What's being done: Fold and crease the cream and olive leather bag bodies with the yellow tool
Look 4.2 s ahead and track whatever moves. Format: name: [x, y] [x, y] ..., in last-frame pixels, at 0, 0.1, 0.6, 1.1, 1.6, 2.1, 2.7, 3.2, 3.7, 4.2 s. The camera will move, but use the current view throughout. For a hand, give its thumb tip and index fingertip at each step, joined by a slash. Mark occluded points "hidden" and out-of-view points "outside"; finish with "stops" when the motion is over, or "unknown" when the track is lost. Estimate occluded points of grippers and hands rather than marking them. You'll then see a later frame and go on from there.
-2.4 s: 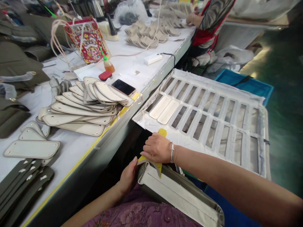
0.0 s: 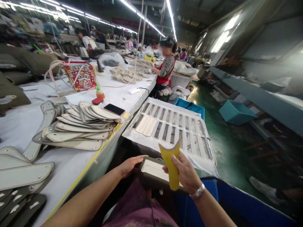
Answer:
yellow forked creasing tool: [172, 164] [164, 152] [148, 141] [152, 165] [156, 196] [136, 191] [145, 180] [147, 184] [149, 189] [167, 199]
olive and cream leather bag body: [159, 175] [159, 175] [163, 176] [164, 178] [164, 178] [166, 176] [171, 171] [175, 172] [174, 179] [175, 182]
left hand: [144, 160]/[149, 157] [143, 160]/[149, 156] [142, 159]/[148, 157] [144, 158]/[146, 160] [140, 156]/[147, 155] [135, 156]/[146, 155] [143, 152]/[149, 153] [149, 153]/[151, 153] [163, 161]/[157, 162] [145, 148]/[150, 152]
right hand: [170, 157]/[169, 155] [161, 149]/[161, 145] [143, 139]/[142, 137] unknown

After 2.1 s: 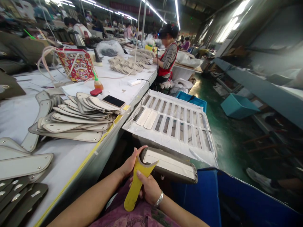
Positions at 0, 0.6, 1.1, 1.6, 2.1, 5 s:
yellow forked creasing tool: [138, 180] [147, 170] [149, 174] [151, 178] [169, 188] hidden
olive and cream leather bag body: [168, 166] [173, 161] [177, 162] [176, 169] [178, 172] [167, 169]
left hand: [136, 147]/[148, 146] [145, 143]/[150, 144] [150, 144]/[152, 145] [165, 152]/[159, 153] [146, 139]/[152, 143] [144, 156]/[148, 148]
right hand: [139, 170]/[131, 179] [146, 165]/[140, 174] unknown

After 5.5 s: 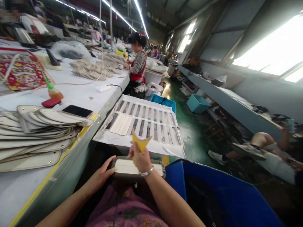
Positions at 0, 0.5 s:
yellow forked creasing tool: [140, 145] [166, 150]
left hand: [115, 166]/[115, 156] [143, 183]/[144, 160]
right hand: [134, 142]/[130, 146] [165, 153]/[166, 153]

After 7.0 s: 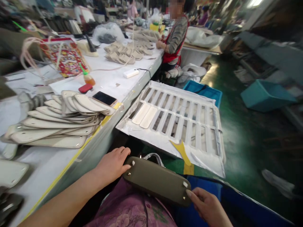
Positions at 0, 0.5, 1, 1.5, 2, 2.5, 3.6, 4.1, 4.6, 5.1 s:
olive and cream leather bag body: [156, 191] [152, 190] [156, 191] [156, 187] [155, 189] [149, 186] [150, 187] [149, 183] [149, 185] [151, 192]
olive studded base panel with cream backing: [157, 180] [152, 180] [156, 182] [156, 180] [157, 178] [153, 176] [154, 179] [151, 176] [151, 178] [152, 180]
left hand: [127, 165]/[129, 158] [181, 208]/[189, 181] [180, 203]/[191, 185] [184, 205]/[190, 184] [131, 166]/[128, 154] [130, 165]/[131, 157] [129, 168]/[130, 159] [125, 166]/[129, 157] [124, 168]/[128, 157] [130, 174]/[134, 154]
right hand: [185, 189]/[190, 200] [190, 194]/[192, 203] [191, 196]/[193, 204] [190, 192]/[195, 195] [155, 192]/[160, 164] [144, 187]/[148, 162] [127, 178]/[132, 159] [124, 173]/[129, 156] [124, 177]/[130, 155] [151, 175]/[153, 160]

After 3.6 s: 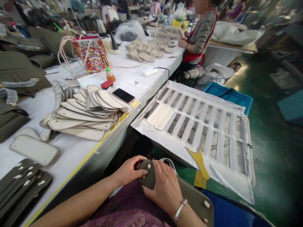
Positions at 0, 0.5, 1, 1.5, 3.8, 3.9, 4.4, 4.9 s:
olive and cream leather bag body: [171, 201] [170, 196] [169, 198] [171, 206] [170, 213] [176, 212] [182, 216] [178, 214]
left hand: [148, 173]/[148, 162] [145, 171]/[147, 160] [144, 172]/[147, 161] [149, 180]/[154, 158] [148, 207]/[158, 172] [155, 215]/[171, 179] outside/[213, 191] outside/[209, 195]
right hand: [145, 183]/[151, 164] [142, 177]/[148, 160] [142, 181]/[149, 159] [172, 187]/[173, 169] [201, 211]/[188, 206] [207, 215]/[194, 209] outside/[204, 219] [204, 216]/[198, 204]

